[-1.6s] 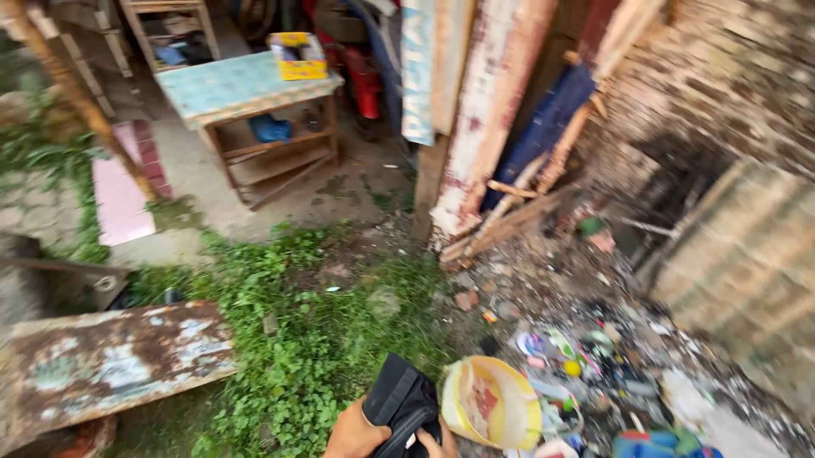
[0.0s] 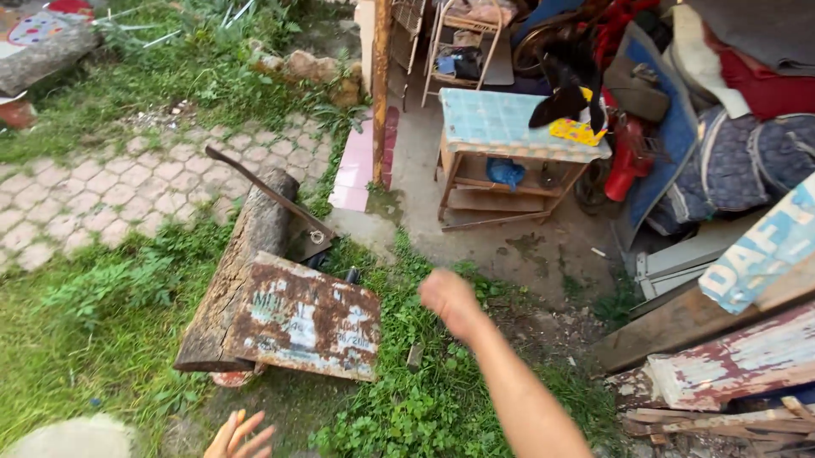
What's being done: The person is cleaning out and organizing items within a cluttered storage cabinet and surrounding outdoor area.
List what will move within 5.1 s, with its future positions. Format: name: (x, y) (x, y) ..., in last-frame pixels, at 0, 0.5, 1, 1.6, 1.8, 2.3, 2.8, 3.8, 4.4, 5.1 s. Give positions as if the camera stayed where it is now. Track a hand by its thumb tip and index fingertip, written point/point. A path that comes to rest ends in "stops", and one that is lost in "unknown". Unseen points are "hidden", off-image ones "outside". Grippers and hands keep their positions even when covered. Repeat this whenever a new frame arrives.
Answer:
black fabric bag: (568, 87) (551, 129) stops
left hand: (230, 411)/(244, 406) (115, 364)/(116, 342) outside outside outside outside outside outside outside outside
right hand: (436, 280)/(434, 274) (327, 299)/(339, 268) outside/(13, 366) outside outside outside outside unknown

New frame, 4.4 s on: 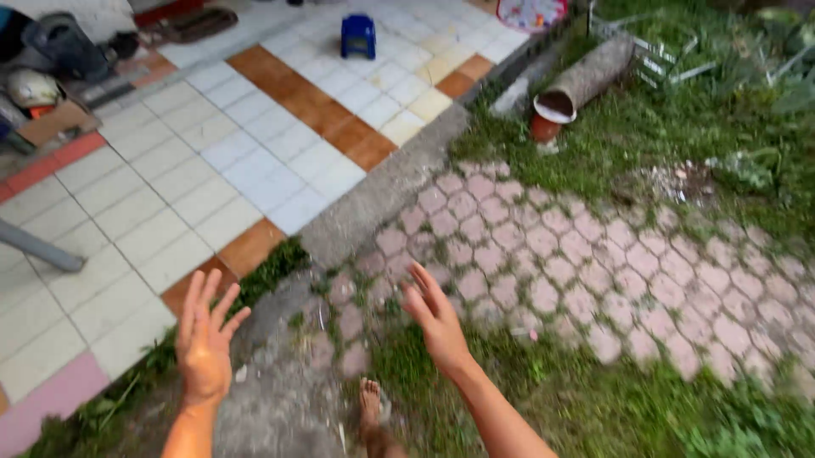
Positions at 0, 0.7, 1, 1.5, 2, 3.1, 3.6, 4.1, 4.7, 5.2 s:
left hand: (200, 304)/(202, 272) (359, 113)/(358, 99) (433, 106)/(436, 94) (570, 116)/(580, 114) (722, 132)/(721, 135) outside outside outside outside outside
right hand: (412, 293)/(414, 265) (497, 164)/(510, 164) (555, 181)/(567, 188) (647, 243)/(658, 255) unknown

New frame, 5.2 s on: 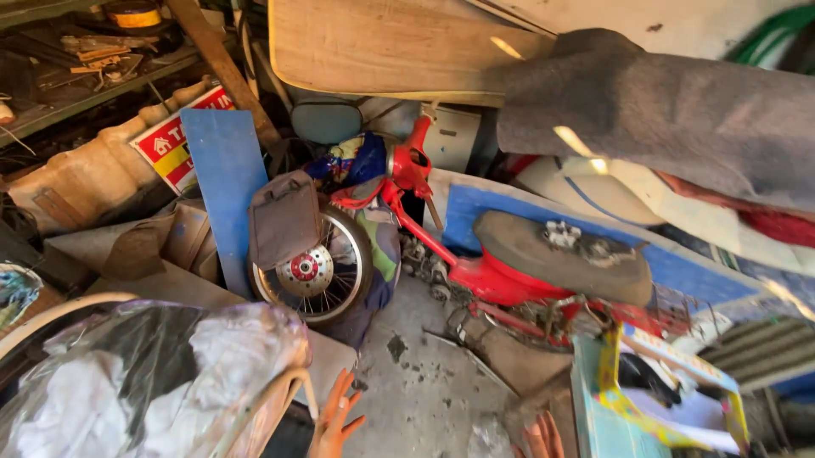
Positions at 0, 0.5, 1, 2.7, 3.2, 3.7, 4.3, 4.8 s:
grey-brown fabric bag: (284, 220) (284, 220) (289, 213) (331, 149) stops
long grey panel: (321, 363) (321, 363) (321, 363) (321, 363) (321, 363) (290, 271) (201, 7) outside
left hand: (342, 393)/(343, 369) (264, 242)/(259, 231) (209, 217)/(197, 216) (245, 279)/(229, 287) unknown
right hand: (538, 428)/(549, 414) (399, 198)/(403, 185) (308, 175)/(317, 170) (302, 225)/(306, 227) unknown

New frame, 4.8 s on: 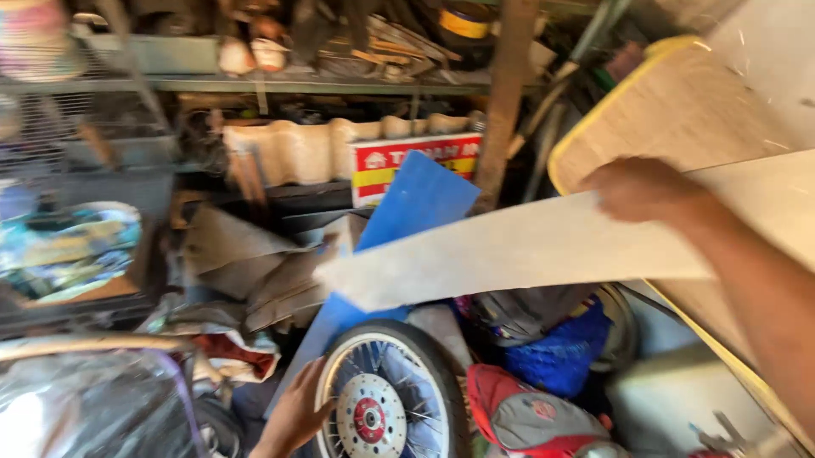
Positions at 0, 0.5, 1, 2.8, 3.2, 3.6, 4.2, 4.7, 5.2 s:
long grey panel: (573, 239) (687, 293) (593, 227) stops
long blue panel: (405, 223) (405, 223) (405, 223) (673, 176) (571, 149) (532, 179) (481, 258) (472, 276) (701, 286)
left hand: (335, 404)/(323, 353) (369, 343)/(353, 303) (330, 400)/(310, 361) (373, 329)/(352, 296) (342, 345)/(320, 310) (299, 365)/(274, 336) (311, 378)/(284, 348) (316, 393)/(296, 362) (433, 282)/(428, 252)
right hand: (611, 209)/(593, 195) (757, 302)/(763, 277) (481, 297)/(485, 281) (728, 94)/(753, 70) (605, 113)/(620, 85) (576, 169)/(588, 139) (480, 344)/(497, 305) (546, 318)/(572, 293) (793, 278)/outside

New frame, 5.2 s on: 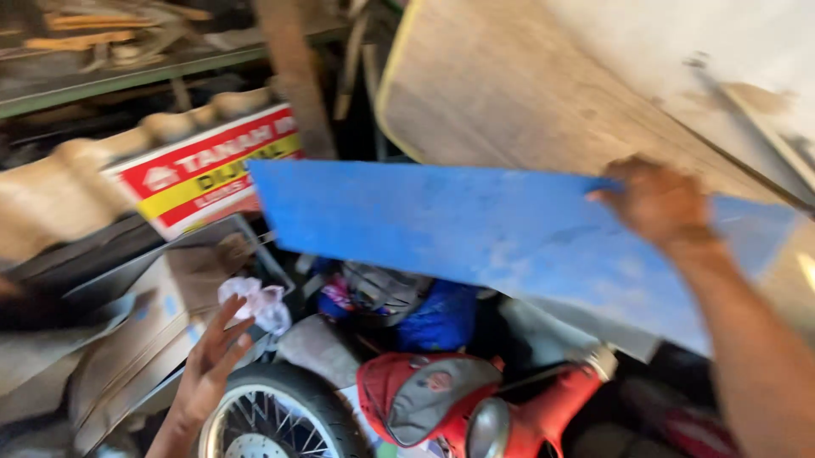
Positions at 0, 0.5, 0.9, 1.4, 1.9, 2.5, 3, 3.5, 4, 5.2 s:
long blue panel: (522, 235) (570, 256) (516, 228) outside outside outside outside hidden hidden hidden
left hand: (249, 342)/(237, 301) (316, 343)/(306, 302) (195, 394)/(178, 359) outside outside unknown
right hand: (591, 200)/(606, 178) (619, 229)/(628, 214) (555, 222)/(570, 185) (211, 430)/(208, 376) outside outside outside outside outside unknown

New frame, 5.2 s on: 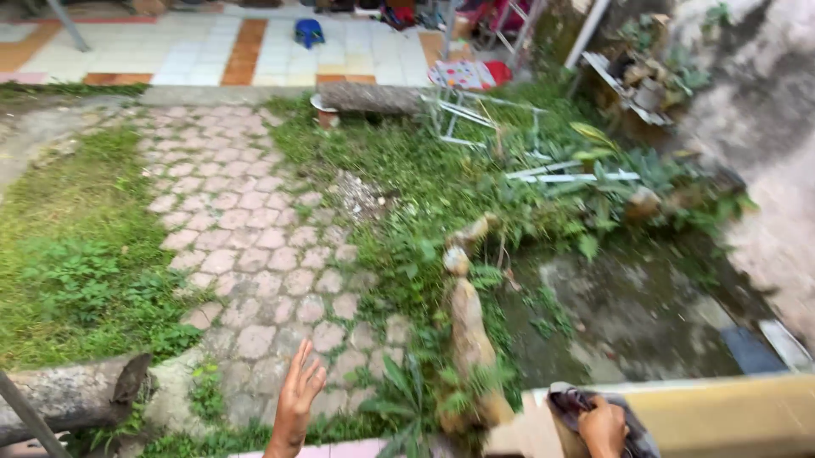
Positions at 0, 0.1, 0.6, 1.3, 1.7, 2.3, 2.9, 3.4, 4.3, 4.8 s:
grey and brown cloth: (592, 413) (533, 360) (281, 255) (238, 151) (200, 92) (234, 62) (230, 15) outside outside outside
left hand: (320, 369)/(304, 340) (313, 341)/(298, 317) (281, 264)/(274, 241) (225, 143)/(226, 127) (184, 88)/(176, 80) (161, 24)/(162, 28) outside outside outside outside
right hand: (570, 396)/(582, 386) (527, 361)/(532, 346) (293, 242)/(277, 227) (244, 149)/(244, 147) (194, 84)/(197, 82) (235, 45)/(238, 54) (226, 7)/(231, 12) outside unknown

